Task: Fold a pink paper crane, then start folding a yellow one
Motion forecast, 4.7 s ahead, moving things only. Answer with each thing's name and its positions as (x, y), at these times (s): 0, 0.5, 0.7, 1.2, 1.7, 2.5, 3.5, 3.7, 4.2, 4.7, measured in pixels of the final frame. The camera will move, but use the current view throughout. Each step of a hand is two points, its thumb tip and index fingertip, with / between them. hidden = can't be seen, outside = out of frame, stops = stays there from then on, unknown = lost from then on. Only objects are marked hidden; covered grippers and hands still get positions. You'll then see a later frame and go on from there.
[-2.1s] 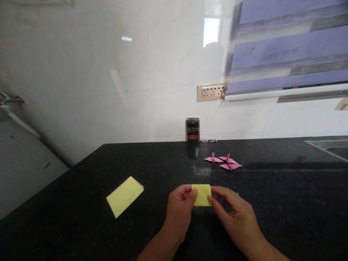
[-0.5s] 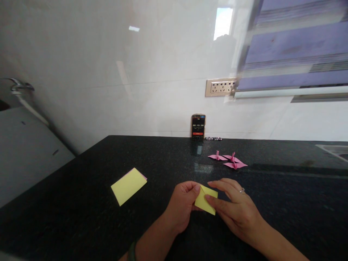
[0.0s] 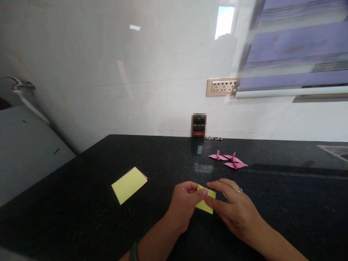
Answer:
folded yellow origami paper: (205, 199) (205, 200) (205, 199) (206, 198) (207, 200) (206, 200) (205, 189) (205, 187) (207, 187) (213, 192)
left hand: (208, 190)/(205, 192) (205, 186)/(205, 194) (200, 180)/(205, 193) (205, 187)/(205, 192) (205, 187)/(206, 192) (200, 181)/(206, 197) (202, 184)/(207, 185) (202, 184)/(206, 185) (204, 187)/(208, 189) (213, 193)/(215, 197)
right hand: (217, 202)/(204, 196) (215, 203)/(204, 197) (216, 202)/(205, 197) (213, 193)/(211, 196) (208, 199)/(213, 207) (209, 200)/(216, 211) (213, 204)/(208, 196) (215, 202)/(208, 195) (219, 197)/(211, 193) (222, 191)/(217, 195)

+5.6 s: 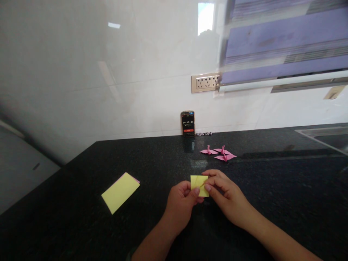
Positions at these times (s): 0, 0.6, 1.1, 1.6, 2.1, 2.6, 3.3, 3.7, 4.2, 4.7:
folded yellow origami paper: (200, 186) (200, 188) (202, 198) (201, 194) (200, 195) (201, 192) (201, 195) (199, 200) (202, 192) (203, 187)
left hand: (201, 187)/(203, 190) (199, 188)/(203, 193) (198, 192)/(200, 187) (198, 189)/(200, 193) (198, 189)/(198, 196) (200, 193)/(199, 197) (200, 192)/(198, 197) (195, 184)/(191, 200) (198, 191)/(200, 198) (201, 191)/(200, 197)
right hand: (209, 186)/(206, 192) (208, 188)/(205, 191) (200, 200)/(202, 206) (196, 199)/(199, 205) (196, 201)/(198, 206) (196, 197)/(199, 204) (196, 201)/(201, 209) (197, 206)/(202, 214) (197, 197)/(200, 205) (200, 192)/(203, 199)

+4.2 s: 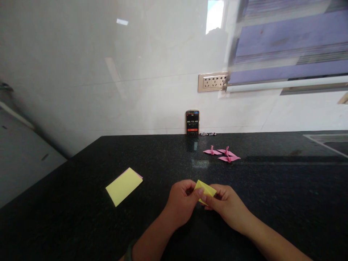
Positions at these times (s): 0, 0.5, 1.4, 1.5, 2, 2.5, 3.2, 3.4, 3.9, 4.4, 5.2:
folded yellow origami paper: (206, 191) (206, 186) (210, 191) (210, 188) (209, 181) (203, 185) (203, 191) (201, 193) (199, 198) stops
left hand: (202, 190)/(203, 196) (204, 189)/(203, 196) (207, 192)/(207, 202) (208, 192)/(207, 201) (203, 188)/(200, 191) (202, 184)/(206, 183) (199, 183)/(203, 183) (199, 183)/(202, 183) (198, 185)/(202, 186) stops
right hand: (201, 196)/(203, 203) (203, 190)/(206, 198) (210, 184)/(210, 193) (212, 182)/(211, 191) (211, 185)/(214, 194) (208, 197)/(205, 189) (209, 189)/(204, 185) (211, 195)/(200, 185) (212, 201)/(198, 191) (213, 199)/(200, 187) (210, 202)/(197, 192)

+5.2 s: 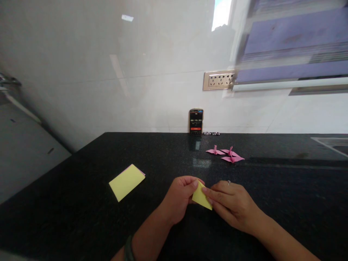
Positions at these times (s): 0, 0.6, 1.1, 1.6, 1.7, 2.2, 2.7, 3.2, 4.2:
left hand: (200, 182)/(205, 186) (203, 182)/(203, 186) (203, 182)/(203, 185) (203, 182)/(204, 185) (203, 182)/(203, 185) (204, 183)/(204, 186) (205, 185)/(205, 188) stops
right hand: (214, 201)/(200, 191) (211, 195)/(204, 196) (206, 193)/(210, 200) (206, 195)/(211, 200) (207, 193)/(210, 197) (208, 192)/(210, 196) (208, 195)/(211, 198) (207, 198)/(211, 200) (206, 194)/(208, 199)

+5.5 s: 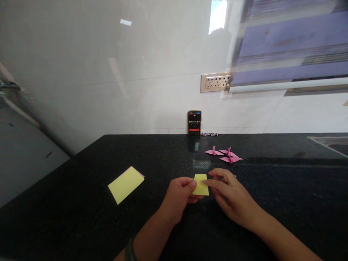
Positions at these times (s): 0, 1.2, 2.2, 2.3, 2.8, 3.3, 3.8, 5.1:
folded yellow origami paper: (201, 185) (205, 184) (198, 195) (199, 196) (201, 200) (203, 207) (206, 195) (206, 195)
left hand: (199, 181)/(202, 184) (211, 192)/(212, 184) (200, 183)/(200, 180) (200, 182)/(201, 182) (202, 184)/(204, 189) (209, 192)/(204, 177) (206, 185)/(212, 195) (208, 188)/(215, 194)
right hand: (217, 190)/(204, 182) (211, 189)/(209, 191) (204, 196)/(206, 200) (203, 196)/(206, 200) (203, 196)/(209, 196) (207, 188)/(206, 192) (210, 186)/(206, 185) (210, 184)/(206, 186)

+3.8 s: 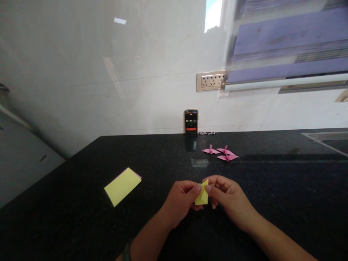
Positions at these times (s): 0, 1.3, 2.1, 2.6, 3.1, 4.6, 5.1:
right hand: (206, 185)/(202, 185) (206, 183)/(202, 186) (208, 181)/(207, 187) (209, 182)/(208, 188) (205, 188)/(205, 195) unknown

